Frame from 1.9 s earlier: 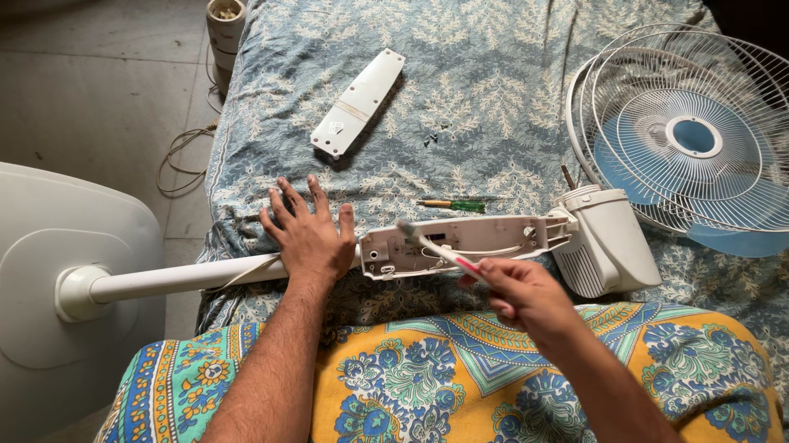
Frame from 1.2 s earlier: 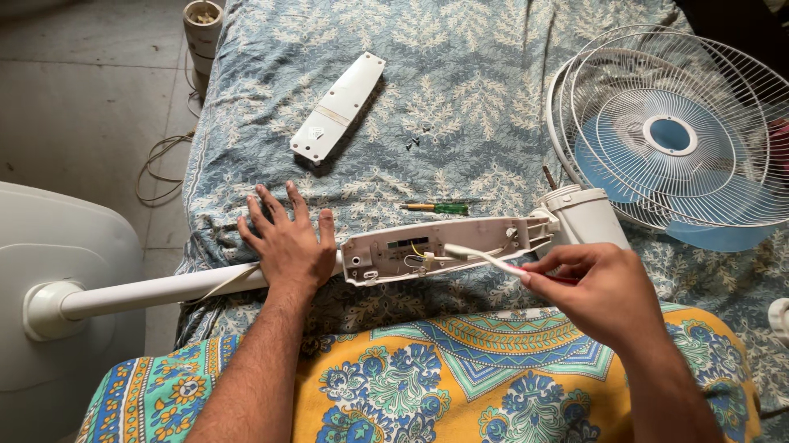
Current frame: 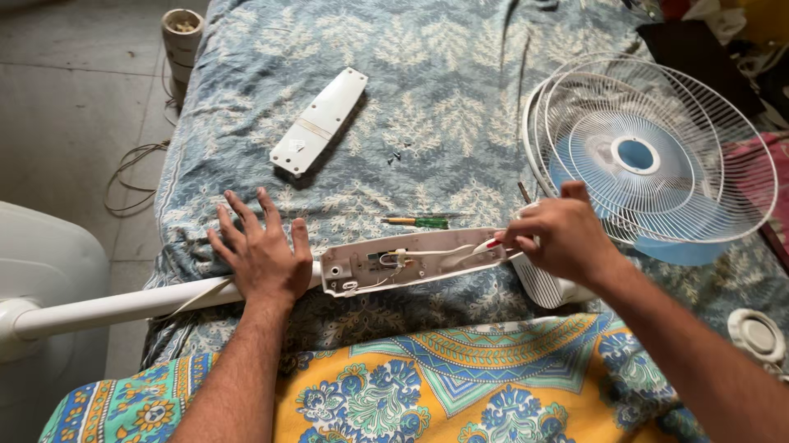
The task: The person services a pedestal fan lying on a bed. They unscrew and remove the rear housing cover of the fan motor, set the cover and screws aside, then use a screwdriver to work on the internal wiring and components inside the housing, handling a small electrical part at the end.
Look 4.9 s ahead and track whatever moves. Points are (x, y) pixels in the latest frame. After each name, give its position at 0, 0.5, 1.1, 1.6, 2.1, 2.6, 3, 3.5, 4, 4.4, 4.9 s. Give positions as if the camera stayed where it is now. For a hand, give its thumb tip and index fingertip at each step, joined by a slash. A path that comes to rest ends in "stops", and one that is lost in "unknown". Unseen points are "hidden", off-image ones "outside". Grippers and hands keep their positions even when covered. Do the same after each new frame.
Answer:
white and red toothbrush: (483, 247) (452, 229) (450, 205) (440, 201) (466, 245) (473, 271) (487, 265) (484, 269) (496, 265) (524, 264) (512, 246)
white pedestal fan body: (337, 271) (332, 255) (332, 244) (328, 249) (328, 263) stops
left hand: (299, 219)/(260, 189) (290, 203)/(241, 170) (307, 201)/(236, 171) (299, 201)/(238, 171) (297, 211)/(242, 182) (306, 218)/(252, 185) (310, 220)/(255, 187) stops
right hand: (509, 239)/(508, 246) (483, 241)/(476, 243) (460, 185)/(454, 195) (448, 181)/(447, 196) (478, 243)/(476, 238) (488, 283)/(474, 275) (479, 267)/(478, 263) (485, 274)/(474, 266) (503, 267)/(507, 260) (536, 273)/(532, 266) (525, 262)/(510, 251)

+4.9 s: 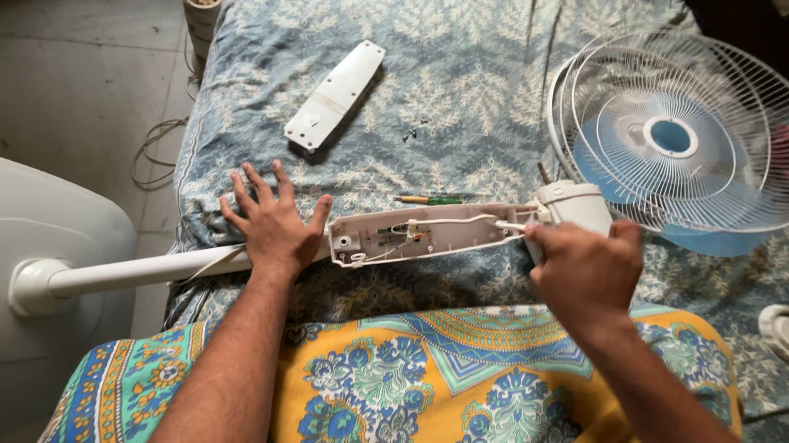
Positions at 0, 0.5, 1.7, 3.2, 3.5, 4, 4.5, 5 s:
white and red toothbrush: (528, 230) (560, 237) (504, 151) (438, 149) stops
green-handled screwdriver: (429, 199) (429, 199) (429, 199) (475, 219) (485, 224) (454, 237) (455, 237) (494, 229)
white pedestal fan body: (344, 241) (344, 241) (344, 241) (334, 245) (331, 246) (334, 248) (362, 248) (353, 252)
left hand: (328, 199)/(274, 164) (330, 198)/(276, 162) (345, 186)/(326, 165) (414, 268)/(414, 260) (409, 283)/(409, 277) (411, 293)/(413, 294) (402, 222)/(395, 207) (358, 189)/(324, 127)
right hand: (541, 248)/(527, 235) (585, 252)/(588, 249) (512, 160)/(517, 160) (491, 231)/(491, 232) (494, 236)/(491, 239) (471, 247)/(477, 243) (471, 247)/(474, 246) (516, 238)/(523, 220)

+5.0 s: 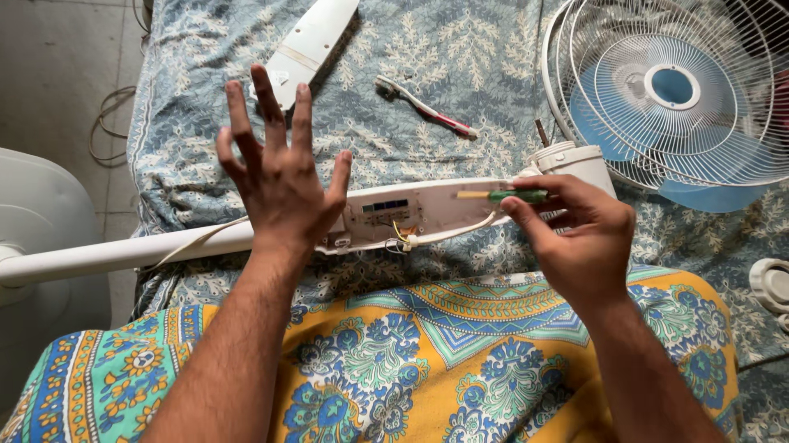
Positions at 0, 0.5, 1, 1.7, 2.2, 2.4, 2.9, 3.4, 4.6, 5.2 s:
green-handled screwdriver: (491, 194) (450, 198) (446, 188) (447, 193) (447, 199) (447, 199) (444, 199) (442, 195) (459, 182) (452, 192)
white pedestal fan body: (340, 225) (340, 217) (342, 216) (342, 216) (343, 219) (344, 219) (339, 219) (337, 216) (361, 207) (354, 211)
left hand: (341, 156)/(298, 87) (346, 140)/(291, 89) (337, 137)/(284, 94) (340, 137)/(290, 98) (346, 143)/(299, 112) (349, 144)/(300, 112) (346, 144)/(296, 113) (342, 140)/(296, 110) (363, 131)/(318, 106) (356, 136)/(313, 112)
right hand: (512, 203)/(519, 184) (462, 205)/(462, 187) (464, 190)/(458, 177) (462, 195)/(457, 182) (463, 203)/(459, 189) (463, 203)/(458, 187) (456, 204)/(452, 187) (456, 195)/(455, 186) (474, 180)/(471, 170) (452, 198)/(463, 184)

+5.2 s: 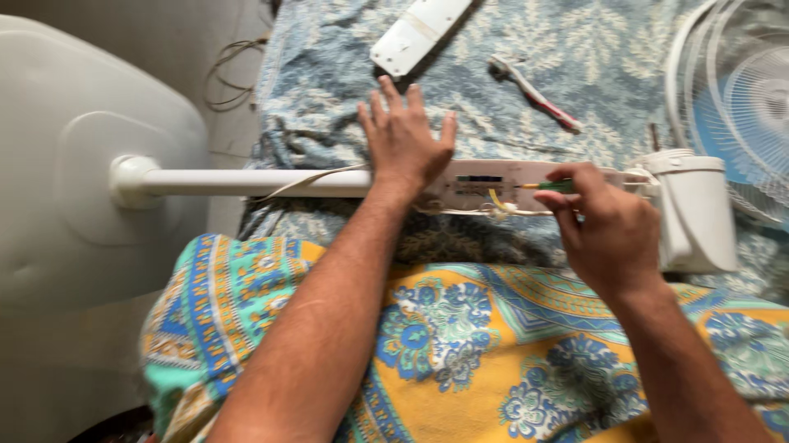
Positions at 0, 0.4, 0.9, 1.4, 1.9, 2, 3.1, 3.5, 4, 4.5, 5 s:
green-handled screwdriver: (542, 186) (547, 191) (548, 193) (537, 192) (536, 186) (537, 181) (529, 151) (531, 149) (528, 145) (526, 143) (519, 143)
left hand: (446, 116)/(407, 87) (437, 118)/(398, 90) (435, 122)/(397, 94) (433, 123)/(398, 98) (425, 125)/(389, 77) (424, 123)/(386, 75) (415, 119)/(378, 63) stops
right hand: (540, 192)/(555, 180) (559, 189)/(580, 171) (554, 195)/(567, 187) (543, 194)/(554, 187) (542, 187)/(552, 179) (543, 181)/(551, 174) (533, 138)/(550, 143) (535, 136)/(549, 136) (532, 128)/(547, 133) (528, 126)/(544, 129) (501, 108)/(543, 134)

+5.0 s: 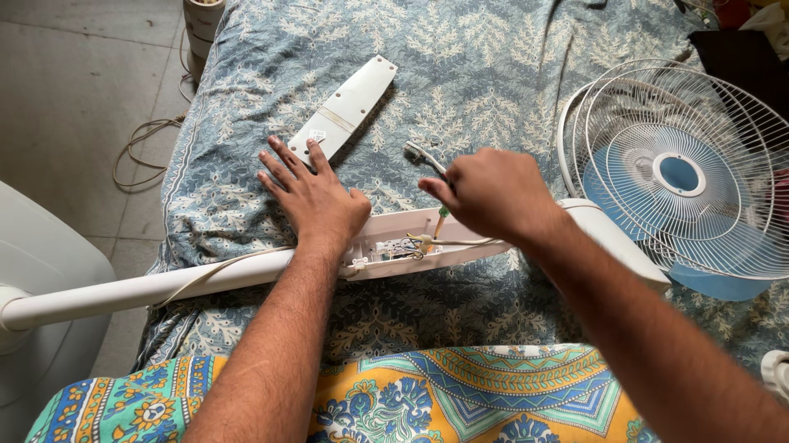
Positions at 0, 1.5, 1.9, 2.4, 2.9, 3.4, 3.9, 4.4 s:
right hand: (422, 186)/(463, 206) (438, 205)/(487, 207) (440, 226)/(453, 204) (461, 195)/(466, 203) (445, 202)/(453, 210) (466, 197)/(454, 198) (426, 227)/(444, 224) (434, 239)/(438, 235)

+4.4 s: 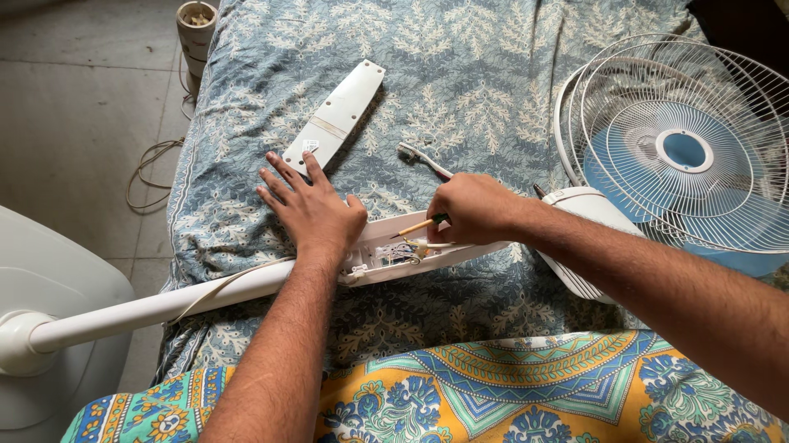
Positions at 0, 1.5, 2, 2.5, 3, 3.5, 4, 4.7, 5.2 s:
white and red toothbrush: (441, 170) (441, 170) (444, 171) (481, 138) stops
green-handled screwdriver: (432, 220) (442, 122) (442, 151) (494, 112) (403, 234) (426, 227) (438, 172) (484, 196) (513, 210)
white pedestal fan body: (353, 260) (358, 264) (357, 264) (356, 265) (361, 267) (364, 263) (364, 263) (356, 264) (386, 278)
left hand: (346, 198)/(299, 152) (349, 199)/(303, 157) (346, 201)/(301, 157) (346, 201)/(300, 157) (357, 199)/(304, 163) (319, 167)/(278, 131) (176, 238)/(96, 296) (72, 296)/(111, 296) (84, 291)/(115, 293)
right hand: (437, 235)/(442, 232) (420, 145)/(435, 142) (432, 185)/(444, 166) (467, 133)/(501, 114) (416, 242)/(409, 233) (434, 227)/(432, 224) (451, 177)/(442, 179) (481, 272)/(490, 212) (516, 277)/(526, 219)

